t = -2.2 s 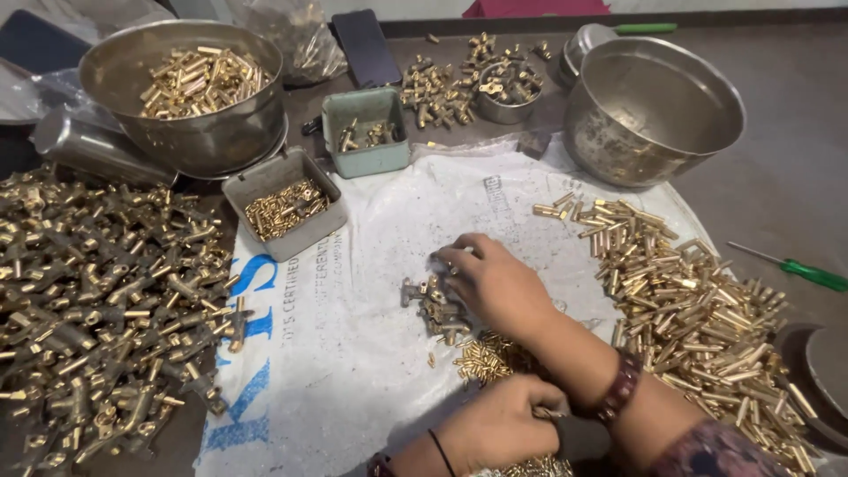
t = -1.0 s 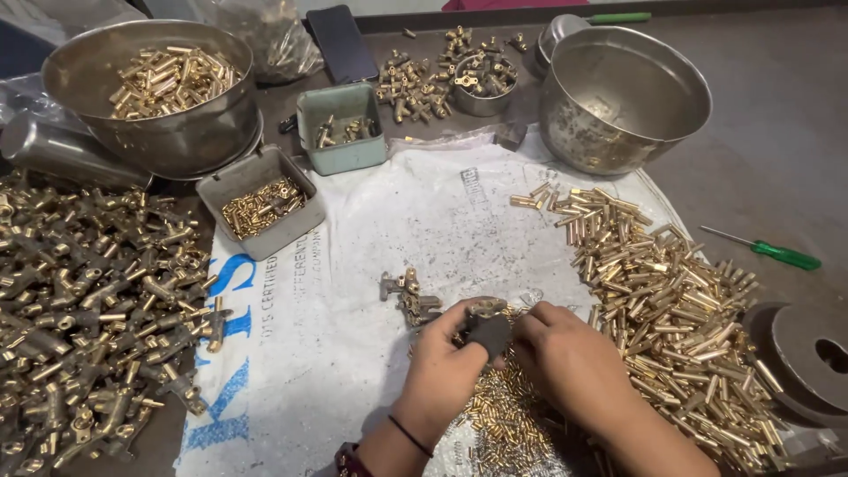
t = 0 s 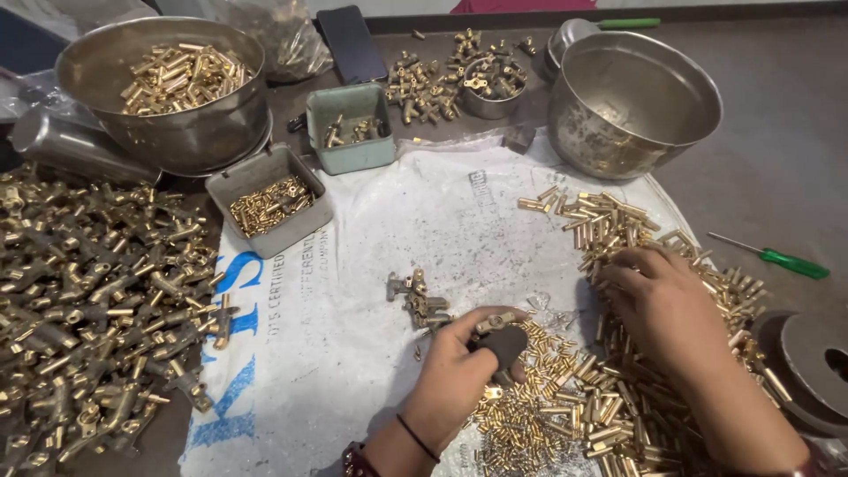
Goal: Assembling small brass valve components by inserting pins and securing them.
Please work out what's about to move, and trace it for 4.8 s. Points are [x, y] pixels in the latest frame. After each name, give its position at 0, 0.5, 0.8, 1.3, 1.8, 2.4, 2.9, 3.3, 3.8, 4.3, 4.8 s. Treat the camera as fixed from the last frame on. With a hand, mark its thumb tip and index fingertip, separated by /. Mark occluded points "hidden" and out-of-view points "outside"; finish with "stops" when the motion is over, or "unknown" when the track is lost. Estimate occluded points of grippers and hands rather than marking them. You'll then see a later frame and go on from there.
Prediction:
brass valve body: [496, 323] [508, 346] [519, 363] [529, 368] [527, 378] [503, 374] [493, 375] [500, 375] [507, 387] [400, 312] hidden
brass sleeve: hidden [572, 303] [535, 356] [538, 358] hidden hidden hidden hidden hidden hidden hidden
left hand: [508, 345]/[522, 321] [530, 370]/[529, 352] [527, 390]/[540, 371] [540, 395]/[551, 378] [547, 402]/[566, 386] [516, 339]/[536, 358] [494, 312]/[520, 352] [490, 330]/[510, 325] [511, 335]/[525, 360] [365, 310]/[390, 304] [266, 307]/[248, 255]
right hand: [612, 297]/[608, 272] [583, 306]/[578, 289] [555, 357]/[543, 349] [554, 355]/[545, 355] [549, 362]/[537, 364] [597, 340]/[593, 320] [563, 328]/[565, 314] [529, 368]/[529, 349] [548, 398]/[555, 379] [593, 431]/[600, 413] [595, 432]/[605, 422]

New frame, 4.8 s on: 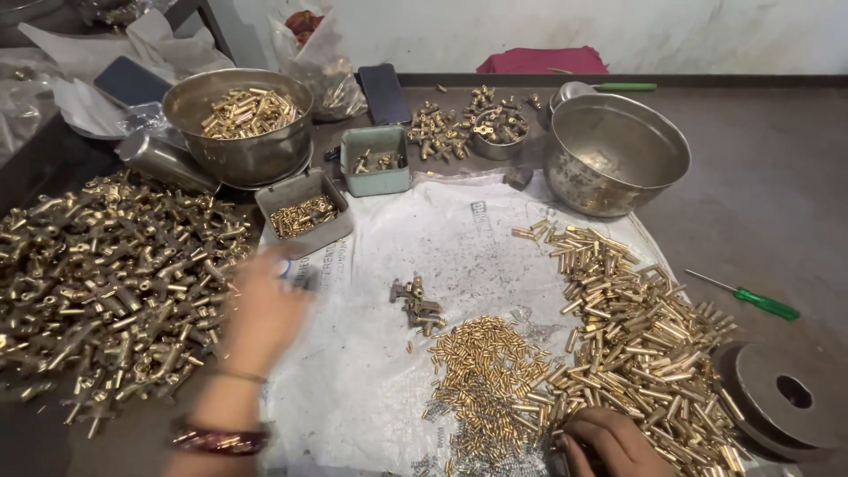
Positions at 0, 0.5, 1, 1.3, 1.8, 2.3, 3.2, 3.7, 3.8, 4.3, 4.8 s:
brass valve body: hidden [418, 298] [426, 330] [496, 337] [505, 352] [498, 351] [504, 359] [510, 373] [501, 393] [488, 374] [481, 363]
left hand: [293, 288]/[284, 246] [366, 312]/[374, 279] [463, 351]/[462, 308] [505, 360]/[505, 301] [485, 381]/[508, 309] [489, 366]/[503, 301] [504, 376]/[503, 346] [507, 398]/[510, 392] [507, 389]/[514, 395] [484, 342]/[501, 369] [478, 322]/[494, 364]
right hand: [564, 433]/[573, 424] [573, 435]/[578, 420] [497, 372]/[497, 359] [535, 356]/[529, 338] [532, 357]/[528, 343] [513, 362]/[514, 345] [544, 331]/[538, 312] [529, 368]/[524, 352] [521, 375]/[516, 354] [546, 345]/[543, 332] [540, 342]/[549, 332]

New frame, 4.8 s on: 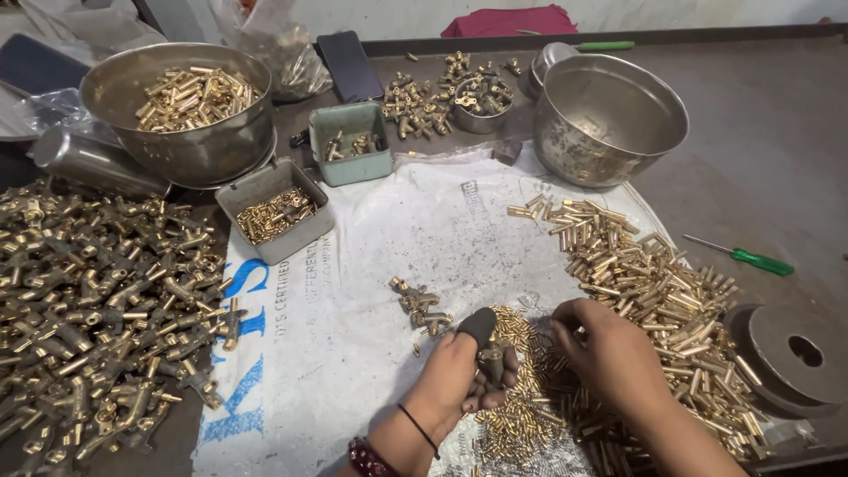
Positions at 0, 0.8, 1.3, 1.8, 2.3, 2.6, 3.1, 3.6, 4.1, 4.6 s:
brass valve body: [492, 362] [489, 360] [489, 362] [494, 380] hidden hidden hidden hidden hidden hidden
brass valve body: hidden hidden [435, 324] [435, 324] [440, 323] [504, 280] [443, 310] [456, 317] [499, 345] [505, 364]
left hand: [486, 319]/[508, 364] [483, 319]/[508, 362] [482, 320]/[506, 362] [483, 338]/[497, 352] [561, 433]/[554, 457] [537, 417]/[558, 420] [466, 325]/[469, 305] [472, 338]/[478, 305] [507, 372]/[520, 355] [512, 373]/[519, 348]
right hand: [551, 332]/[559, 320] [553, 347]/[536, 328] [538, 348]/[532, 330] [513, 372]/[516, 358] [446, 338]/[441, 313] [498, 303]/[500, 282] [547, 347]/[544, 339] [491, 392]/[494, 375] [533, 354]/[528, 339] [523, 359]/[519, 344]

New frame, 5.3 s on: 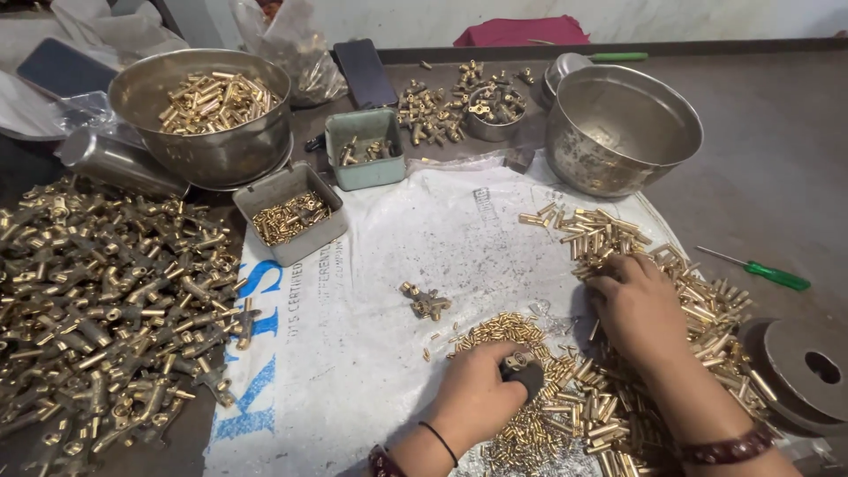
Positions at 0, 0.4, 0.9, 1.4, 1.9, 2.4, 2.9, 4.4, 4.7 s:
brass valve body: [515, 362] [513, 363] [528, 371] [524, 400] [507, 368] [502, 363] [503, 379] hidden hidden
brass sleeve: hidden [533, 337] [539, 360] hidden hidden hidden hidden hidden hidden
left hand: [534, 377]/[529, 357] [528, 380]/[528, 357] [530, 397]/[535, 362] [537, 374]/[547, 386] [504, 344]/[524, 368] [494, 324]/[517, 363] [500, 347]/[516, 364] [350, 300]/[334, 269] [420, 333]/[420, 298]
right hand: [597, 301]/[595, 283] [548, 335]/[542, 317] [561, 351]/[552, 340] [552, 388]/[547, 359] [562, 352]/[561, 335] [546, 367]/[534, 344] [524, 379]/[527, 364] [572, 431]/[574, 414] [576, 433]/[578, 418]

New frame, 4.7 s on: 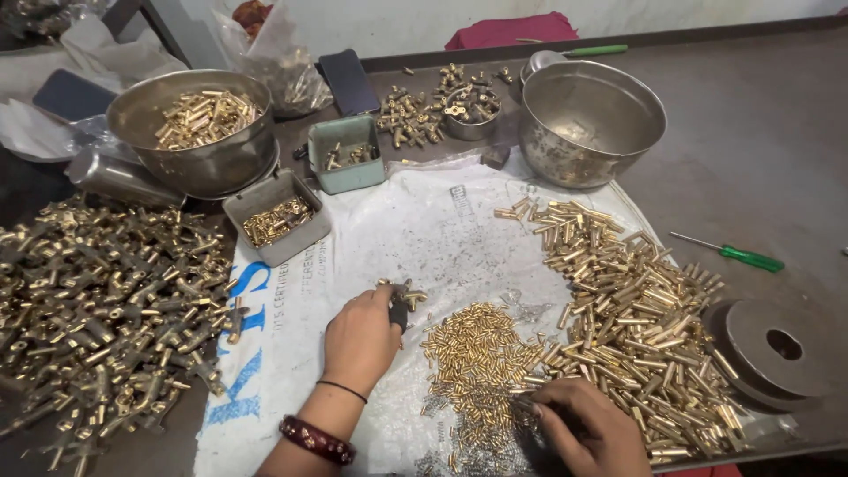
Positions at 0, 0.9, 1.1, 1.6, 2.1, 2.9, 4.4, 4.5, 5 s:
brass valve body: [390, 288] [467, 355] [470, 362] [445, 336] [470, 360] [489, 378] [429, 344] [436, 346] [449, 362]
brass sleeve: hidden hidden hidden hidden [532, 355] [495, 368] hidden hidden hidden
left hand: [391, 325]/[391, 291] [470, 366]/[482, 337] [473, 382]/[480, 351] [466, 354]/[474, 329] [473, 386]/[487, 354] [495, 401]/[495, 392] [404, 310]/[430, 335] [411, 316]/[432, 337] [430, 322]/[458, 338]
right hand: [541, 413]/[542, 398] [506, 343]/[504, 325] [491, 364]/[488, 344] [535, 381]/[526, 367] [538, 372]/[530, 344] [511, 373]/[520, 351] [445, 335]/[441, 321] [440, 342]/[439, 326] [447, 309]/[447, 302]

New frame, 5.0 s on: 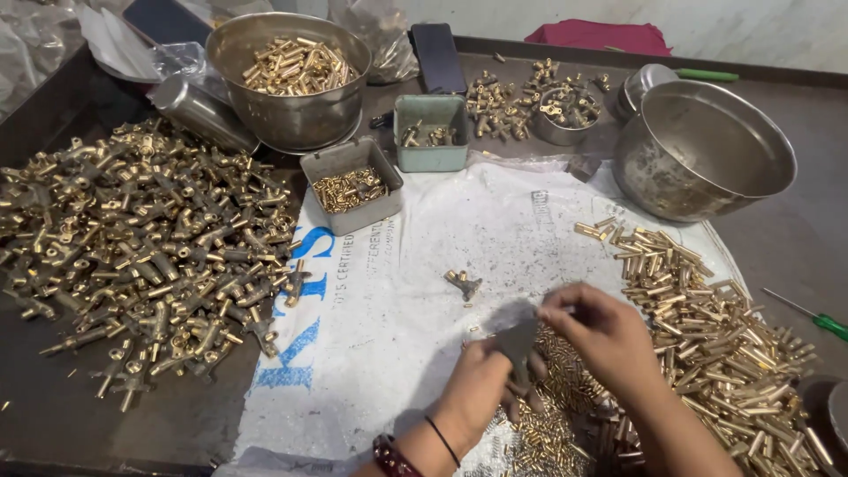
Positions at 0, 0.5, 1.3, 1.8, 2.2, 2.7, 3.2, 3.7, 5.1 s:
brass valve body: [464, 284] [527, 287] [482, 324] [530, 362] [542, 375] [521, 348] [533, 365] [540, 380] [508, 381]
brass sleeve: hidden hidden hidden hidden hidden hidden [568, 363] [553, 373] hidden
left hand: [513, 334]/[537, 356] [555, 401]/[571, 408] [502, 339]/[511, 313] [532, 386]/[538, 355] [550, 397]/[561, 375] [529, 372]/[546, 348] [532, 391]/[542, 364] [544, 407]/[556, 392] [518, 334]/[532, 362]
right hand: [533, 324]/[531, 315] [525, 291]/[523, 280] [556, 399]/[553, 380] [573, 374]/[568, 356] [568, 384]/[574, 367] [646, 358]/[646, 338] [584, 374]/[571, 356] [567, 377]/[574, 360] [554, 368]/[553, 352]

